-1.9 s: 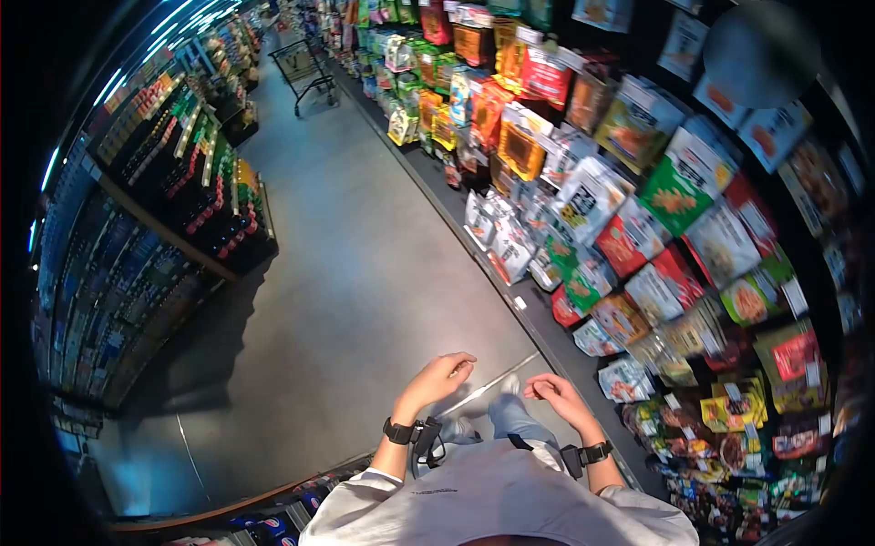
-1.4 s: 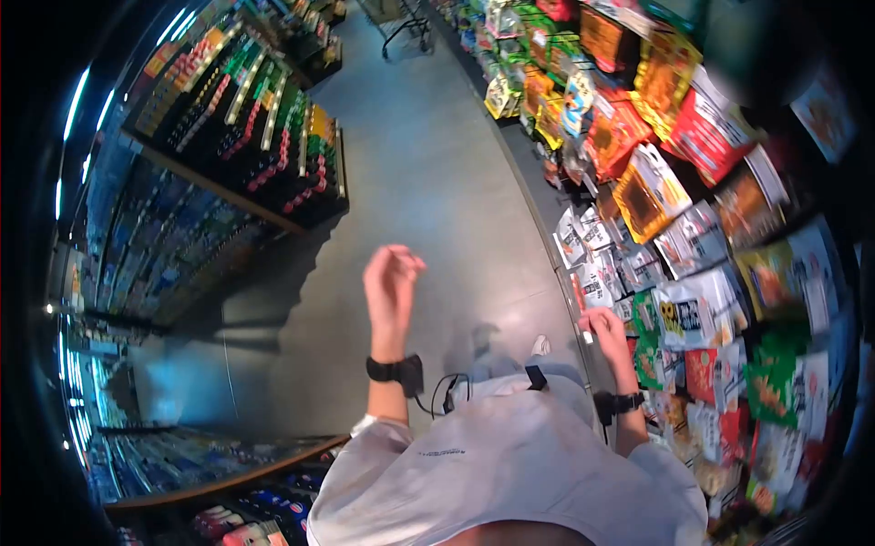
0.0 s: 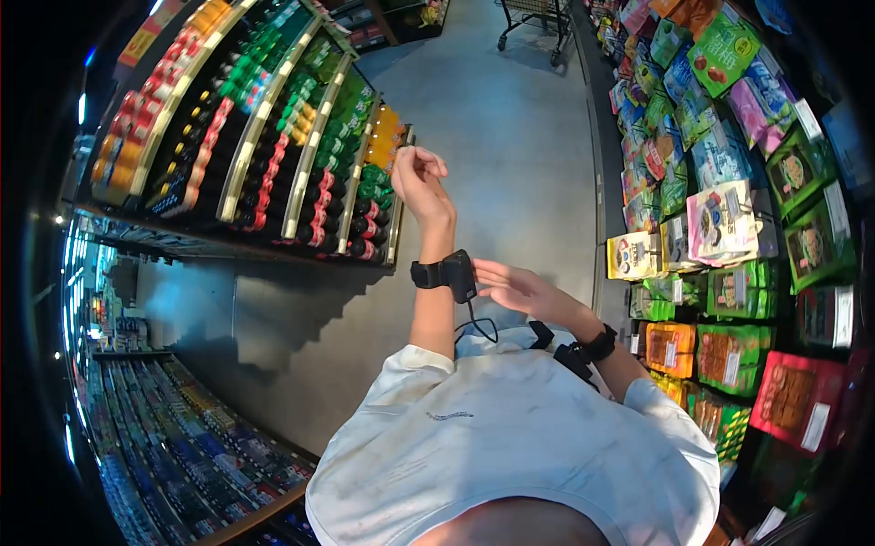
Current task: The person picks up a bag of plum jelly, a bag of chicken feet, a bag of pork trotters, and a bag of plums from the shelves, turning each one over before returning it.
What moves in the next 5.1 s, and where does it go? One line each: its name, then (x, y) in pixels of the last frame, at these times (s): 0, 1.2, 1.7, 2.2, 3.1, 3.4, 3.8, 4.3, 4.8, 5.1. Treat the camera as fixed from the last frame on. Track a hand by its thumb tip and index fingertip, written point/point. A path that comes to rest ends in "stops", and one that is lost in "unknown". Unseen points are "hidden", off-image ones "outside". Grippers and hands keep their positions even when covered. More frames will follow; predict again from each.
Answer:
left hand: (405, 149)/(424, 161) outside outside outside outside outside outside outside outside outside
right hand: (494, 291)/(471, 262) (596, 11)/(588, 6) outside outside outside outside outside outside outside outside

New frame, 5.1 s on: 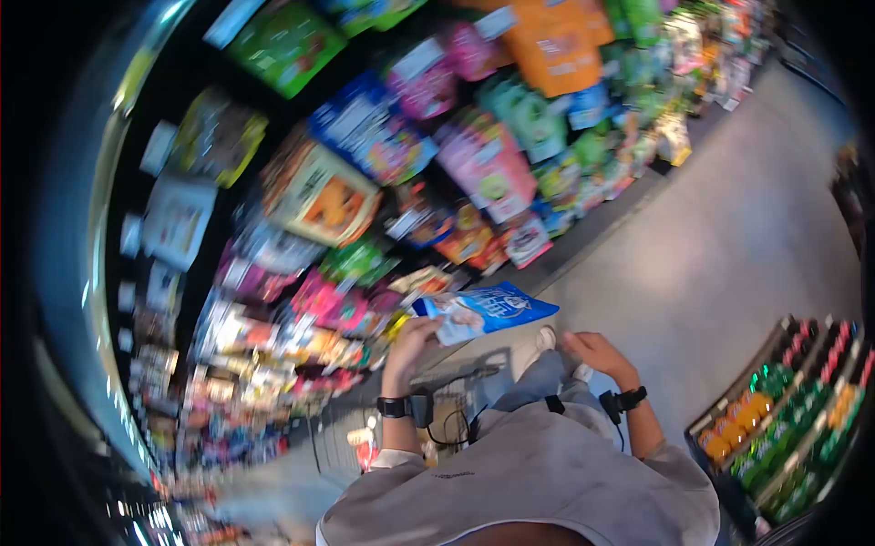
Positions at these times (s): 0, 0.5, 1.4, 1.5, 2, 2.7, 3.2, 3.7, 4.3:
blue bag of plums: (484, 310) (697, 238) (818, 205) (819, 192) (823, 130) hidden hidden hidden hidden
left hand: (437, 318)/(447, 323) (663, 259)/(662, 257) (813, 169)/(810, 173) (816, 158)/(813, 162) (812, 103)/(815, 106) unknown
right hand: (570, 337)/(567, 344) (702, 281)/(679, 266) (813, 221)/(810, 216) (812, 202)/(809, 198) (819, 129)/(820, 128) unknown

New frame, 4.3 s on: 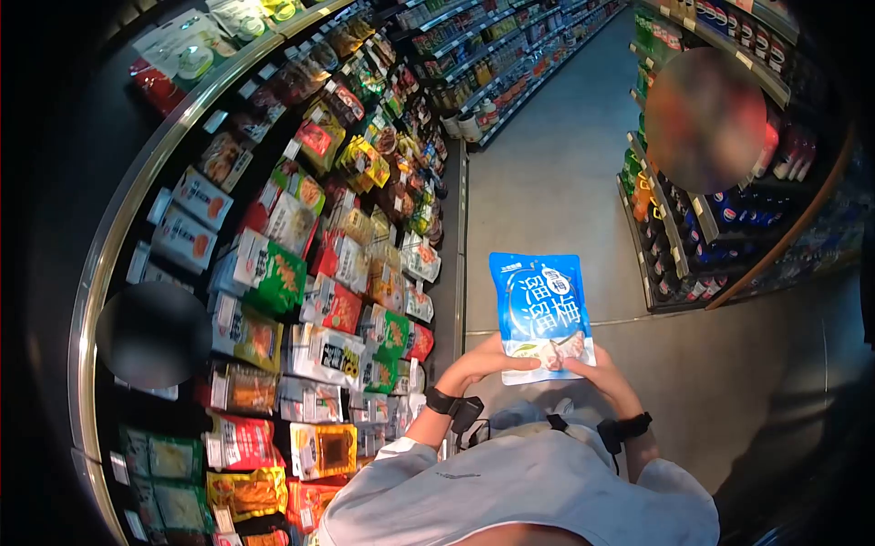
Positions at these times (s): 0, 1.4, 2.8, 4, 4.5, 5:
blue bag of plums: (541, 315) (600, 425) outside hidden hidden hidden
left hand: (537, 369)/(545, 339) (566, 412)/(583, 418) outside unknown
right hand: (566, 362)/(564, 343) (556, 445)/(564, 442) outside unknown

